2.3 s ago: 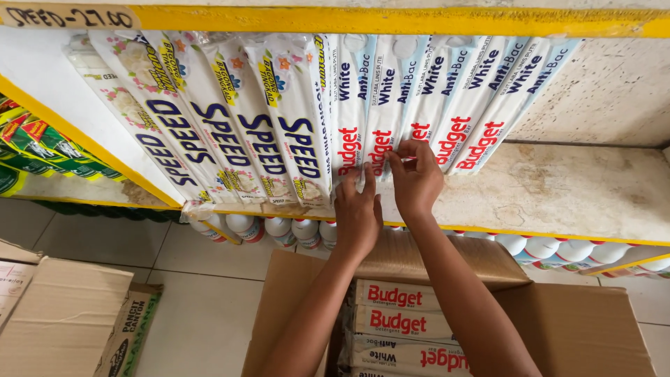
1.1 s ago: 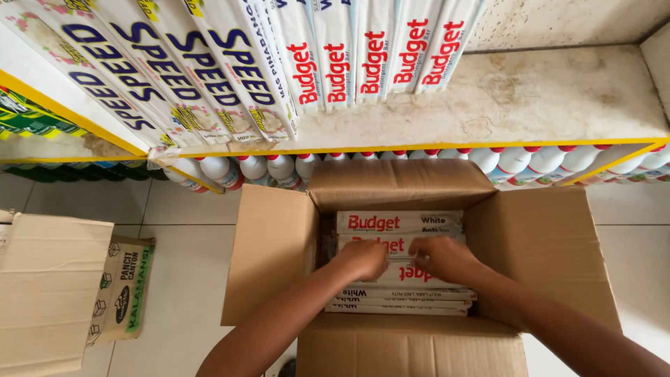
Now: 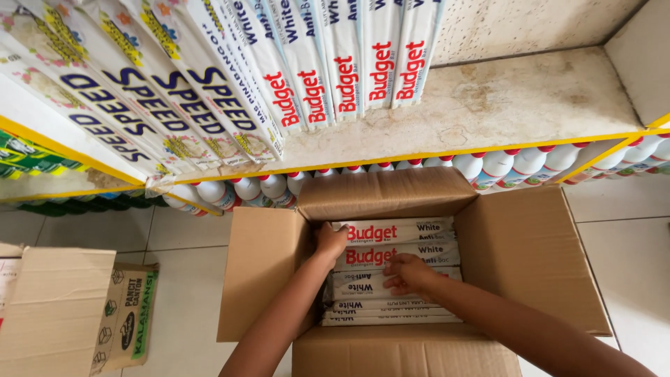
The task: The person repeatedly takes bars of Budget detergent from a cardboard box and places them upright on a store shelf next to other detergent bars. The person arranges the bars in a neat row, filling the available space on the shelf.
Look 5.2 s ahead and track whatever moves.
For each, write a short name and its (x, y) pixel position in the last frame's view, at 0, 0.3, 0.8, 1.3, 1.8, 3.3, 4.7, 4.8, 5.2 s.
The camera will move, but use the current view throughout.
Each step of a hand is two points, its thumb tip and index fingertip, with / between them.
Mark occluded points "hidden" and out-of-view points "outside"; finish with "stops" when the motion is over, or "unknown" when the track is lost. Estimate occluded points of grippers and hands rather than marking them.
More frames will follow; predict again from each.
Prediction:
white Budget detergent bar: (396, 230) (395, 239) (385, 214) (383, 87) (370, 46) (367, 33) stops
left hand: (347, 225)/(335, 222) (349, 234)/(344, 232) (314, 257)/(321, 241) (359, 175)/(354, 157) (355, 121)/(348, 108) (360, 118)/(354, 86) (363, 261)/(368, 250) (364, 260)/(368, 250) (363, 255)/(371, 251)
right hand: (389, 264)/(387, 261) (388, 251)/(382, 255) (369, 241)/(368, 234) (376, 139)/(388, 104) (376, 86)/(384, 55) (373, 89)/(366, 48) (412, 261)/(397, 241) (412, 260)/(398, 243) (406, 253)/(401, 248)

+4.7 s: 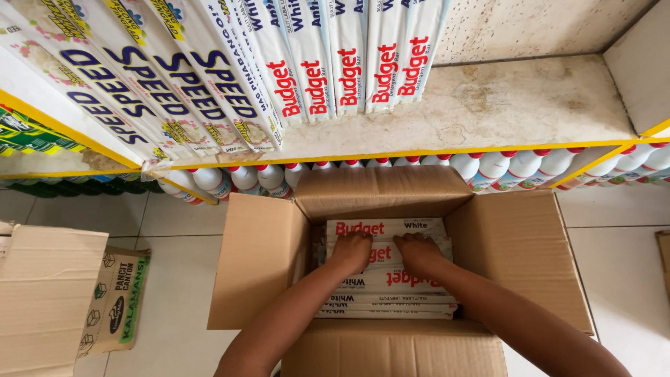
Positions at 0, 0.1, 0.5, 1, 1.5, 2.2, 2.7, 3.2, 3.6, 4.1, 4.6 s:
white Budget detergent bar: (387, 228) (387, 228) (385, 230) (394, 190) (332, 85) (293, 47) (283, 34) (280, 30) (272, 24) (268, 32) (266, 31)
left hand: (360, 258)/(366, 247) (362, 257)/(366, 247) (361, 252)/(369, 248) (343, 216)/(348, 201) (307, 140)/(304, 126) (277, 122)/(263, 98) (284, 126)/(271, 98) (285, 129)/(273, 96) (282, 128)/(272, 95) (285, 126)/(269, 92) (302, 132)/(274, 98)
right hand: (409, 261)/(396, 239) (409, 260)/(397, 241) (404, 252)/(399, 247) (384, 216)/(372, 197) (326, 149)/(332, 132) (300, 105)/(300, 99) (292, 97)/(297, 88) (284, 98)/(287, 62) (275, 66)/(245, 17) (258, 40)/outside (258, 49)/outside

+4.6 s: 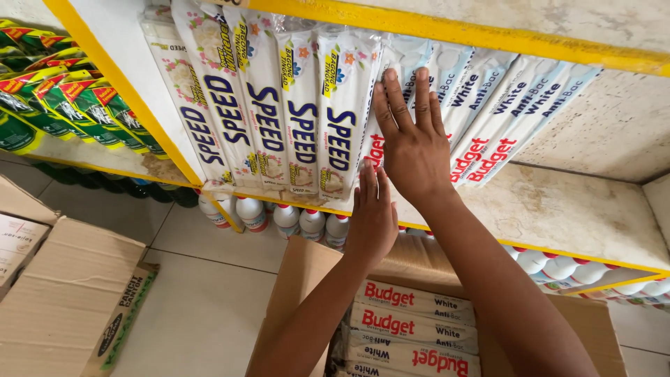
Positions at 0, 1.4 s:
white Budget detergent bar: (385, 110) (384, 131)
left hand: (393, 204)/(379, 168) (426, 309)/(415, 316)
right hand: (397, 130)/(381, 85) (447, 308)/(443, 302)

